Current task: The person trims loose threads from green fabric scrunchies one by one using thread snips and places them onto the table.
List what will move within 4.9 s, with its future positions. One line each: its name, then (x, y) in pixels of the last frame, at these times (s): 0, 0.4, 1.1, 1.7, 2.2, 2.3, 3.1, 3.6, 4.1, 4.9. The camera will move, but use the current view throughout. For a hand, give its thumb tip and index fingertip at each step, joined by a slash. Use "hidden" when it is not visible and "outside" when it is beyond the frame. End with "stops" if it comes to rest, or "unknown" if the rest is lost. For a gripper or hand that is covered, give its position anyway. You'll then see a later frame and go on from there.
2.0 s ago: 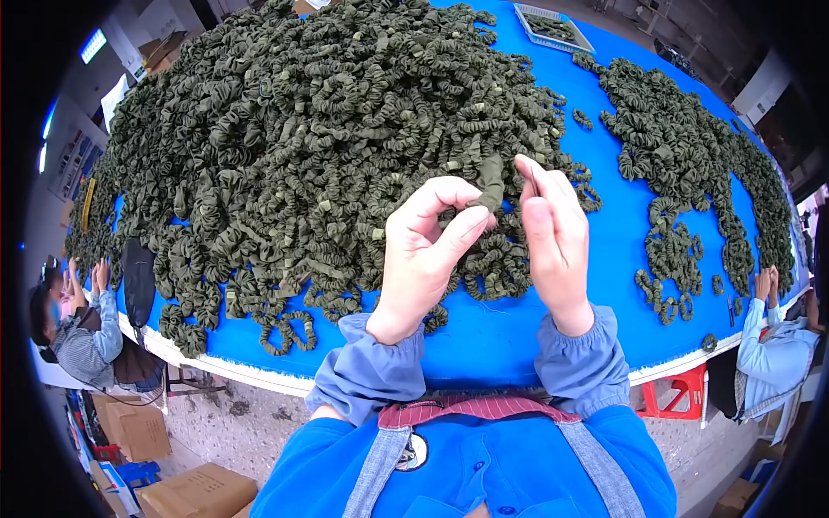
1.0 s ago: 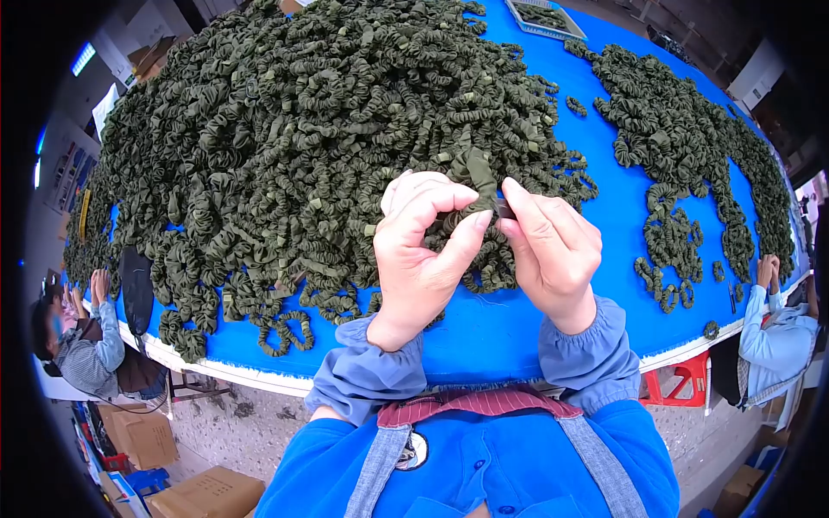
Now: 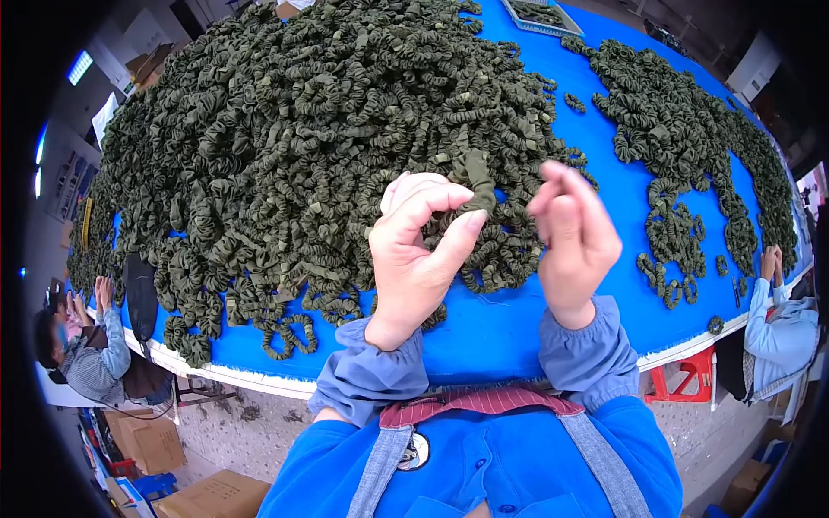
black and red thread snips: (523, 201) (548, 195) (507, 248) (573, 209) (546, 204) (567, 205) (539, 189) (499, 195) (546, 242) (517, 212)
green fabric scrunchie: (477, 184) (484, 187) (479, 186) (510, 195) (500, 206) (505, 205) (473, 186) (484, 191) (484, 184) hidden
left hand: (479, 223)/(470, 204) (477, 218)/(474, 199) (486, 231)/(478, 210) (501, 227)/(496, 210) (488, 221)/(484, 198) (490, 221)/(488, 197) (474, 204)/(478, 184) (480, 206)/(485, 192) (490, 208)/(494, 189) (439, 189)/(426, 173)
right hand: (517, 213)/(524, 180) (515, 203)/(520, 162) (504, 217)/(507, 209) (533, 223)/(534, 217) (524, 204)/(526, 193) (519, 205)/(524, 192) (507, 196)/(506, 179) (501, 209)/(502, 172) (503, 232)/(514, 201) (612, 202)/(619, 191)

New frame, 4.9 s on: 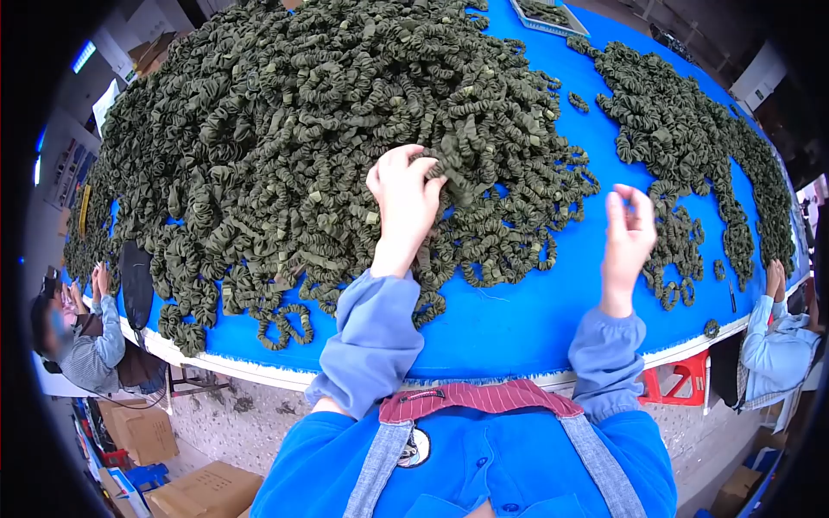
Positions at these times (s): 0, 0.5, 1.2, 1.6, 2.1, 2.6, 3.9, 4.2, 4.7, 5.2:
black and red thread snips: (522, 205) (504, 186) (531, 170) (548, 175) (548, 168) (558, 177) (499, 198) (516, 183) (507, 190) (519, 181)
green fabric scrunchie: (438, 170) (453, 150) (463, 160) (482, 177) (485, 180) (493, 173) (473, 195) (478, 194) (484, 194) (489, 196)
green fabric scrunchie: hidden (475, 288) (519, 332) stops
left hand: (442, 181)/(429, 165) (470, 184)/(472, 168) (464, 194)/(475, 166) (454, 177)/(458, 155) (458, 192)/(467, 175) (467, 192)/(475, 172) (484, 222)/(479, 211) (483, 223)/(479, 210) (486, 219)/(489, 202) (487, 223)/(493, 208)
right hand: (615, 200)/(621, 190) (468, 195)/(481, 151) (498, 180)/(500, 150) (514, 185)/(514, 158) (516, 177)/(515, 156) (516, 190)/(522, 167) (501, 210)/(502, 180) (513, 204)/(517, 179) (510, 202)/(511, 179) (524, 201)/(522, 178)

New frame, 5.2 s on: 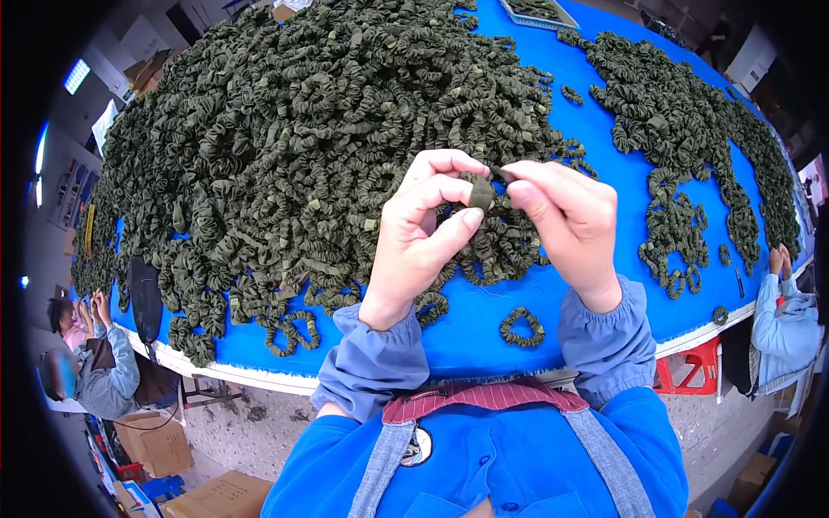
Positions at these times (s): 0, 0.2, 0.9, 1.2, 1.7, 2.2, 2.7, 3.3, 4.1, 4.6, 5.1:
black and red thread snips: (505, 176) (510, 185) (501, 194) (565, 150) (562, 167) (545, 161) hidden hidden (505, 178) (517, 178) (525, 170)
green fabric scrunchie: (477, 193) (470, 185) (478, 189) (476, 186) (508, 174) (500, 182) (569, 188) hidden hidden hidden hidden
green fabric scrunchie: hidden hidden hidden hidden hidden hidden hidden hidden (440, 159) (449, 191) (474, 195)
left hand: (476, 220)/(481, 204) (466, 212)/(478, 198) (475, 215)/(487, 204) (474, 209)/(489, 204) (486, 207)/(496, 198) (483, 205)/(493, 202) (461, 189)/(465, 181) (430, 196)/(430, 174) (429, 190)/(414, 128) (425, 185)/(431, 150) (456, 194)/(468, 195)
right hand: (511, 196)/(508, 173) (513, 202)/(511, 180) (500, 209)/(501, 185) (537, 180)/(542, 158) (525, 178)/(531, 155) (519, 169)/(516, 159) (593, 165)/(588, 157) (667, 206)/(668, 199) (476, 197)/(474, 170) (487, 189)/(483, 175) (500, 178)/(499, 156)

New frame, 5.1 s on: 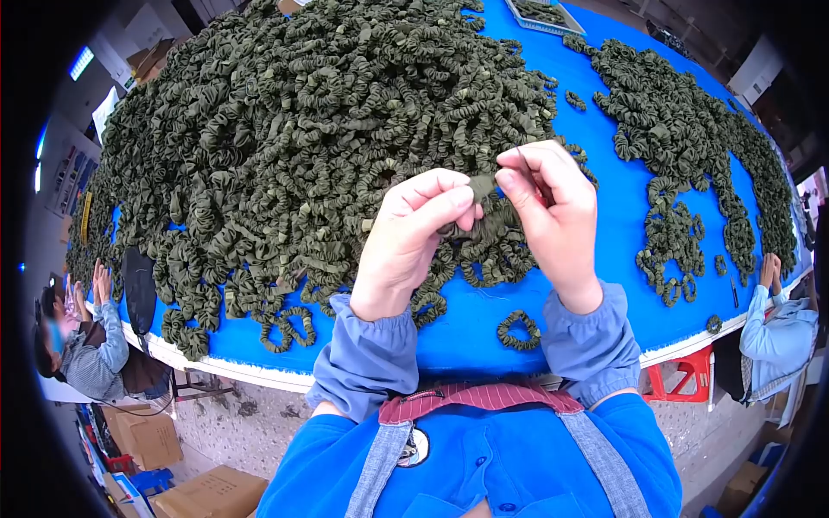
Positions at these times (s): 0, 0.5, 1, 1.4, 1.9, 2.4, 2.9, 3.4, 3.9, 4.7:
black and red thread snips: (534, 175) (498, 199) (500, 195) (557, 208) (506, 248) (520, 205) (524, 195) (519, 206) (557, 233) hidden
green fabric scrunchie: (482, 197) (482, 168) (496, 171) (513, 186) (488, 200) (482, 192) (489, 195) (485, 203) (492, 210) (470, 196)
left hand: (464, 196)/(475, 197) (457, 187)/(469, 178) (473, 200)/(479, 184) (480, 206)/(484, 193) (483, 207)/(490, 195) (486, 212)/(493, 199) (497, 220)/(500, 209) (490, 221)/(490, 214) (496, 222)/(488, 214) (478, 214)/(471, 194)
right hand: (508, 181)/(508, 160) (492, 216)/(504, 176) (499, 209)/(508, 178) (536, 166)/(539, 138) (494, 217)/(498, 199) (506, 227)/(514, 189) (517, 215)/(523, 186) (515, 220)/(517, 192) (523, 226)/(530, 203) (525, 194)/(532, 166)

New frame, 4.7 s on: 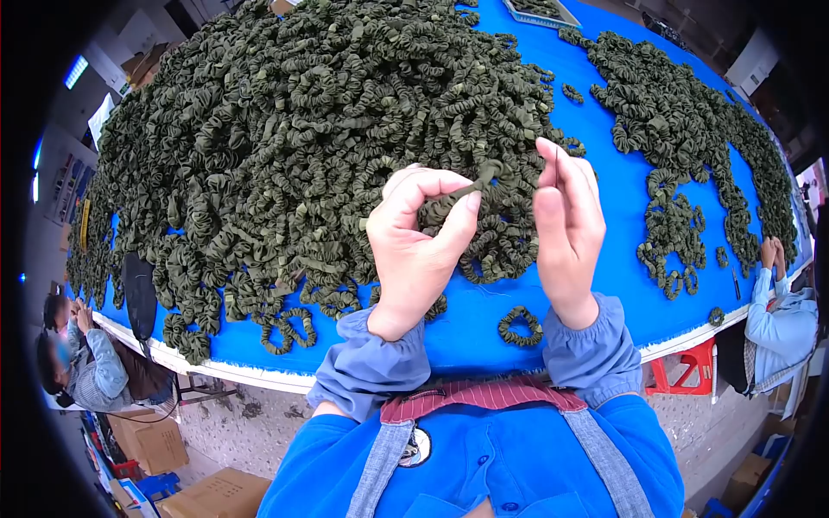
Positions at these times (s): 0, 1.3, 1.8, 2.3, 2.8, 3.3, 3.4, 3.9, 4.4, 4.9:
black and red thread snips: hidden (531, 186) (530, 194) (539, 202) (561, 238) (621, 212) (610, 222) (598, 195) (568, 220) (554, 216)
green fabric scrunchie: (466, 193) (478, 183) (488, 183) (499, 187) (514, 197) (530, 214) (525, 209) (510, 193) (495, 192) (494, 191)
left hand: (475, 211)/(467, 191) (463, 200)/(462, 181) (463, 193)/(471, 170) (476, 191)/(487, 174) (490, 194)/(514, 180) (498, 223)/(509, 194) (491, 219)/(503, 190) (479, 213)/(479, 182) (471, 198)/(460, 190) (469, 198)/(466, 197)
right hand: (522, 190)/(529, 160) (524, 203)/(522, 172) (519, 210)/(524, 181) (529, 219)/(535, 191) (525, 224)/(541, 196) (557, 206)/(558, 195) (561, 209)/(561, 197) (551, 177)/(559, 161) (516, 208)/(529, 189) (510, 206)/(521, 186)

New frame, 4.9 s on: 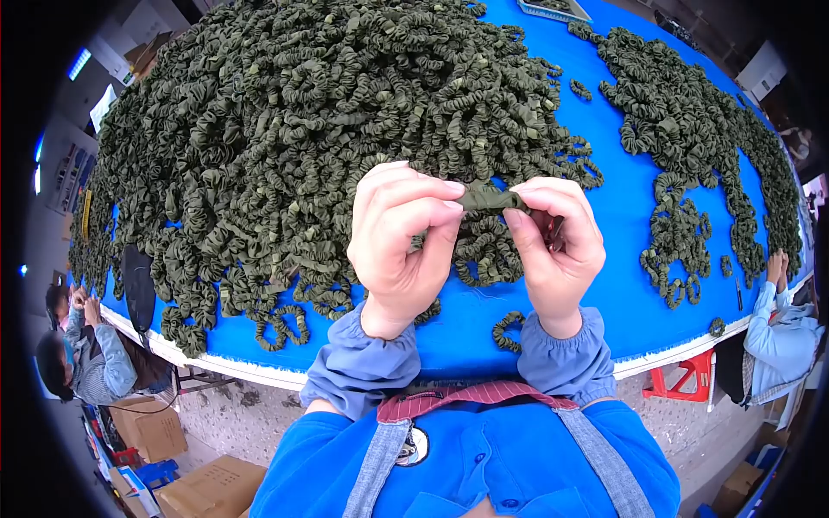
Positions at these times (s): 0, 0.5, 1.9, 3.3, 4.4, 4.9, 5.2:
black and red thread snips: (552, 229) hidden (567, 204) (533, 210) (540, 202) (555, 185) (520, 204)
green fabric scrunchie: (487, 201) (653, 181) hidden hidden hidden hidden hidden
green fabric scrunchie: hidden hidden (477, 177) (475, 180) (495, 191) (483, 193) (487, 197)
left hand: (459, 209)/(455, 210) (463, 203)/(457, 186) (445, 200)/(454, 160) (461, 189)/(460, 160) (487, 211)/(494, 196) (484, 218)/(485, 199) (475, 219)/(482, 200)
right hand: (505, 216)/(518, 196) (666, 200)/(671, 192) (517, 203)/(523, 174) (494, 214)/(500, 190) (499, 196)/(500, 179) (515, 201)/(513, 180) (510, 224)/(510, 189)

